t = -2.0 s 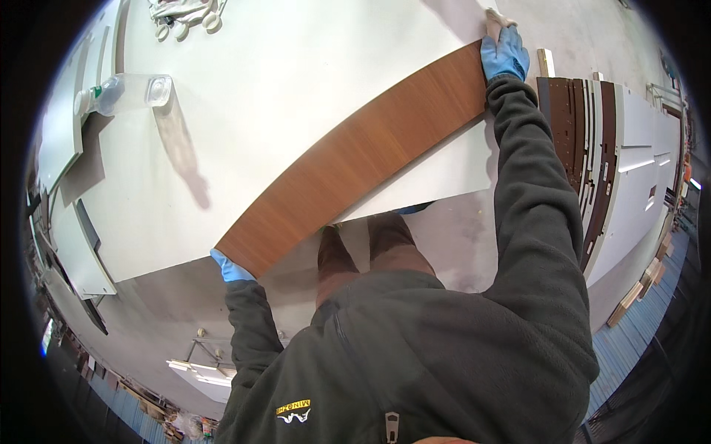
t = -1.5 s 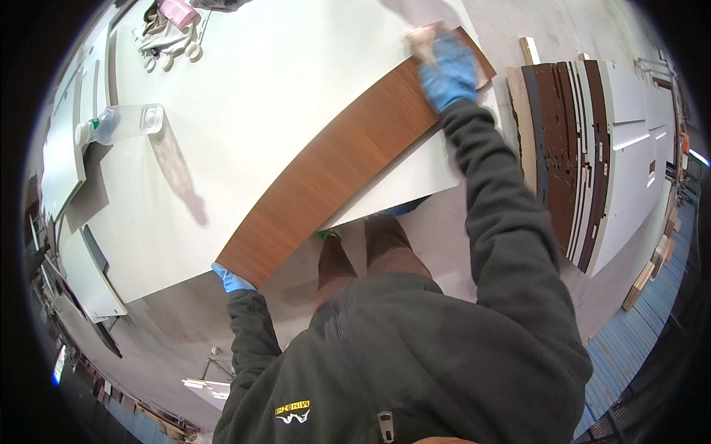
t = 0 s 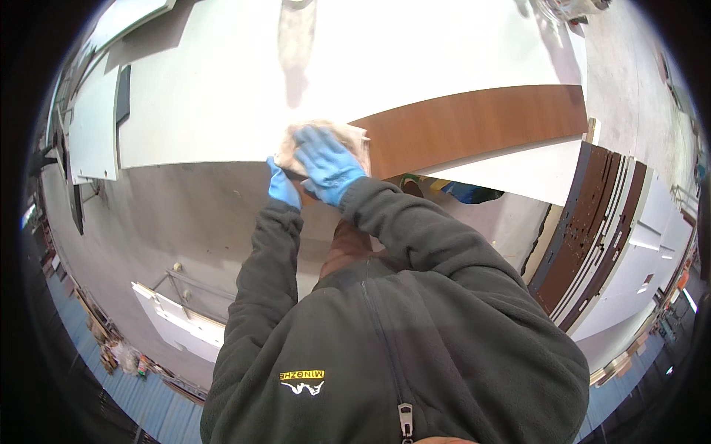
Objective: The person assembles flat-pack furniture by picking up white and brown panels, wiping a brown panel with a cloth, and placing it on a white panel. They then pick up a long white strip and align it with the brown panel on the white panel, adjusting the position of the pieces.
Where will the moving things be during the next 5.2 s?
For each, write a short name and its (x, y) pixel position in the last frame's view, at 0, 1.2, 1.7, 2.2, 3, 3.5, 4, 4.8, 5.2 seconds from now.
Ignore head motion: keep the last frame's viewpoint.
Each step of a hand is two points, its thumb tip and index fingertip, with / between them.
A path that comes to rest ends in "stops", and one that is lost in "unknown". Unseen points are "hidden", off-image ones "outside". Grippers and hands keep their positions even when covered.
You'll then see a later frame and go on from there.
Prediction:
wide brown wood-grain panel: (444, 128) (409, 131) (388, 129) (394, 131) (435, 122) (417, 129) (441, 129) (459, 155) (446, 141)
beige wiping cloth: (322, 144) (295, 167) (418, 145) (294, 179) (400, 105) (299, 176) (423, 153) (552, 109) (488, 120)
left hand: (267, 155)/(294, 147) (257, 211)/(295, 171) (250, 214)/(292, 166) (245, 213)/(274, 174) (243, 204)/(290, 168) (244, 204)/(283, 171) (297, 196)/(292, 178) (312, 248)/(331, 254) (290, 223)/(323, 239)
right hand: (312, 179)/(305, 145) (311, 200)/(285, 183) (429, 173)/(409, 160) (311, 203)/(282, 201) (383, 121)/(385, 98) (306, 206)/(283, 194) (448, 164)/(431, 145) (559, 131)/(559, 108) (497, 135)/(498, 108)

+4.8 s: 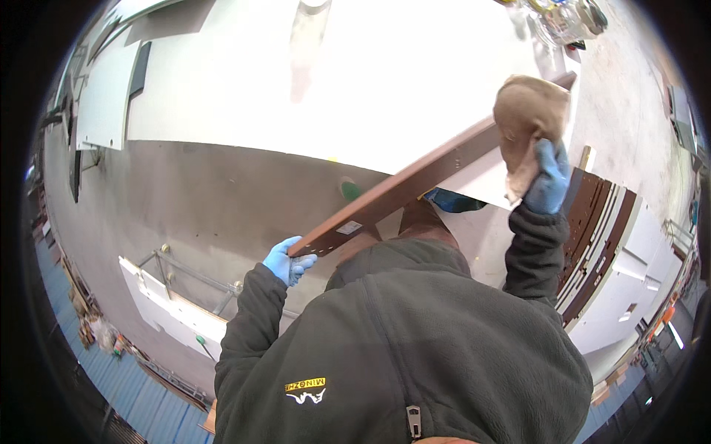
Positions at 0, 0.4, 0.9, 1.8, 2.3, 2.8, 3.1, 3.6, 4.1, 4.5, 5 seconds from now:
wide brown wood-grain panel: (442, 164) (433, 151) (434, 147) (411, 156) (406, 158) (419, 155) (433, 145) (403, 159) (422, 154) (442, 138) (435, 124)
beige wiping cloth: (530, 124) (468, 131) (381, 169) (511, 81) (529, 93) (533, 72) (359, 175) (417, 146) (316, 225) (399, 164) (545, 122)
left hand: (296, 235)/(312, 243) (279, 211)/(307, 230) (298, 213)/(308, 232) (291, 218)/(301, 214) (287, 218)/(298, 213) (292, 217)/(301, 212) (293, 214)/(311, 208) (283, 211)/(318, 205) (262, 218)/(304, 208) (270, 209)/(312, 202) (269, 209)/(287, 199)
right hand: (535, 144)/(538, 124) (474, 145)/(479, 121) (373, 202)/(378, 167) (493, 92)/(497, 73) (508, 101)/(516, 89) (510, 67)/(522, 56) (350, 204)/(335, 181) (388, 170)/(401, 143) (315, 256)/(299, 242) (393, 197)/(393, 176) (527, 133)/(545, 126)

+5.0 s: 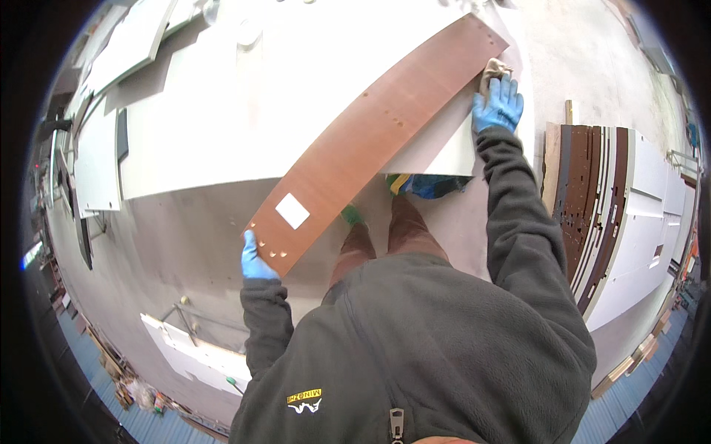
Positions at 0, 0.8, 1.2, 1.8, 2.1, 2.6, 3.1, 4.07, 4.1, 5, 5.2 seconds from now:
wide brown wood-grain panel: (386, 113) (468, 101) (572, 180) (588, 186) (587, 187) (606, 193) (623, 193) (633, 198) stops
beige wiping cloth: (495, 75) (499, 97) stops
left hand: (248, 231)/(266, 220) (267, 216)/(286, 193) (498, 207)/(494, 192) (567, 185)/(558, 175) (563, 179)/(556, 174) (577, 177)/(572, 183) (606, 181)/(602, 184) (615, 189)/(609, 189) (614, 189)/(608, 189) (615, 189)/(613, 187) (617, 190)/(614, 186)
right hand: (481, 93)/(496, 79) (526, 141)/(507, 126) (598, 211)/(592, 200) (605, 202)/(600, 194) (601, 200)/(596, 193) (595, 211)/(593, 213) (602, 226)/(596, 225) (627, 219)/(632, 214) (626, 218)/(631, 212) (617, 211)/(623, 205) (619, 215)/(627, 210)

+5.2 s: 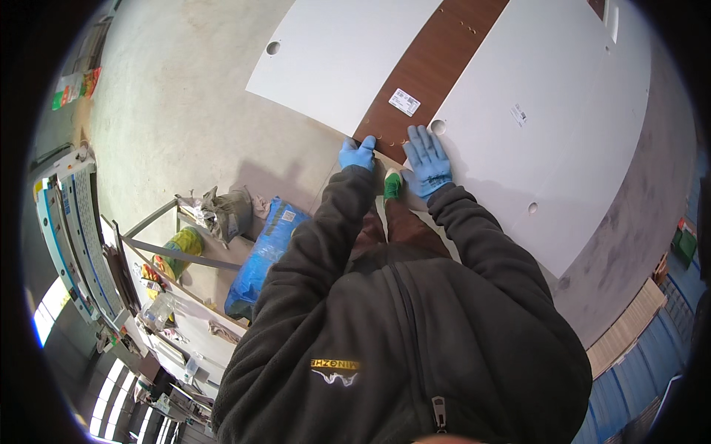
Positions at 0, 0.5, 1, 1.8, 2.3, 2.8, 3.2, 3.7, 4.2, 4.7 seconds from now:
left hand: (371, 135)/(365, 136) (370, 136)/(359, 135) (366, 136)/(360, 140) (367, 136)/(360, 136) (377, 129)/(363, 131) (363, 178)/(368, 174) (377, 247)/(382, 228) (377, 255)/(390, 257) (348, 297)/(366, 294) (331, 345)/(335, 337)
right hand: (405, 170)/(408, 142) (399, 167)/(410, 139) (399, 166)/(407, 140) (400, 165)/(409, 138) (405, 158)/(411, 135) (395, 188)/(407, 158) (362, 191)/(346, 165) (344, 212)/(340, 197) (316, 273)/(319, 272) (318, 324)/(316, 313)

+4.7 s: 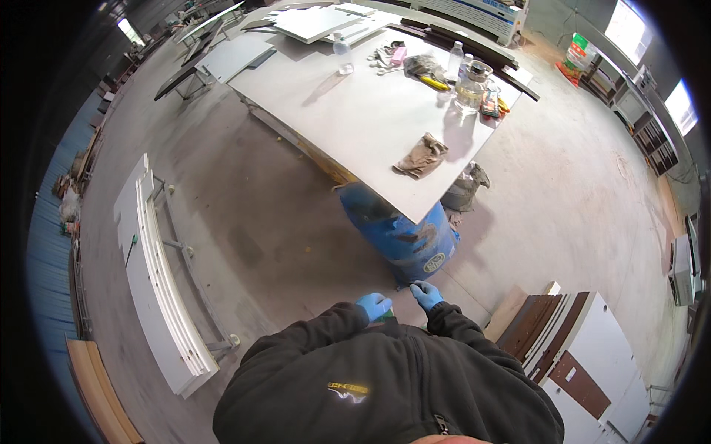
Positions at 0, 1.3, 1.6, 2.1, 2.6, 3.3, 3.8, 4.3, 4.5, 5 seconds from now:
left hand: (393, 302)/(388, 303) (401, 299)/(400, 304) (394, 297)/(392, 306) (396, 296)/(394, 301) (384, 296)/(383, 302) (393, 303)/(391, 306) (414, 302)/(411, 301) (502, 283)/(492, 282) (528, 271)/(518, 271) (565, 179)/(558, 183)
right hand: (410, 286)/(412, 283) (433, 293)/(438, 294) (437, 296)/(445, 298) (438, 302)/(444, 306) (430, 296)/(437, 295) (433, 308)/(440, 308) (444, 314)/(447, 317) (509, 294)/(508, 298) (532, 282)/(530, 288) (561, 238)/(560, 245)

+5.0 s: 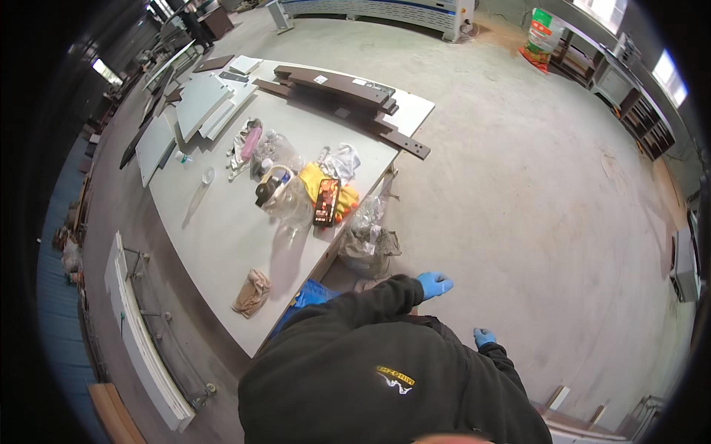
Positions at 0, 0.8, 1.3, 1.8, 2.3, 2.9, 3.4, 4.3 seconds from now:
narrow brown wooden strip: (336, 81) (336, 81) (336, 81) (336, 81) (336, 81) (319, 76) (322, 83) (308, 76)
left hand: (451, 286)/(448, 285) (436, 99)/(424, 98) (387, 81)/(366, 82) (370, 90)/(354, 91) (359, 96)/(349, 101) (359, 97)/(351, 97) (361, 102)/(352, 104) (359, 93)/(350, 97)
right hand: (475, 327)/(474, 334) (537, 181)/(540, 188) (495, 123)/(498, 129) (461, 83)/(465, 85) (430, 77)/(433, 80) (412, 76)/(414, 78) (384, 73)/(387, 73) (382, 73)/(385, 73)

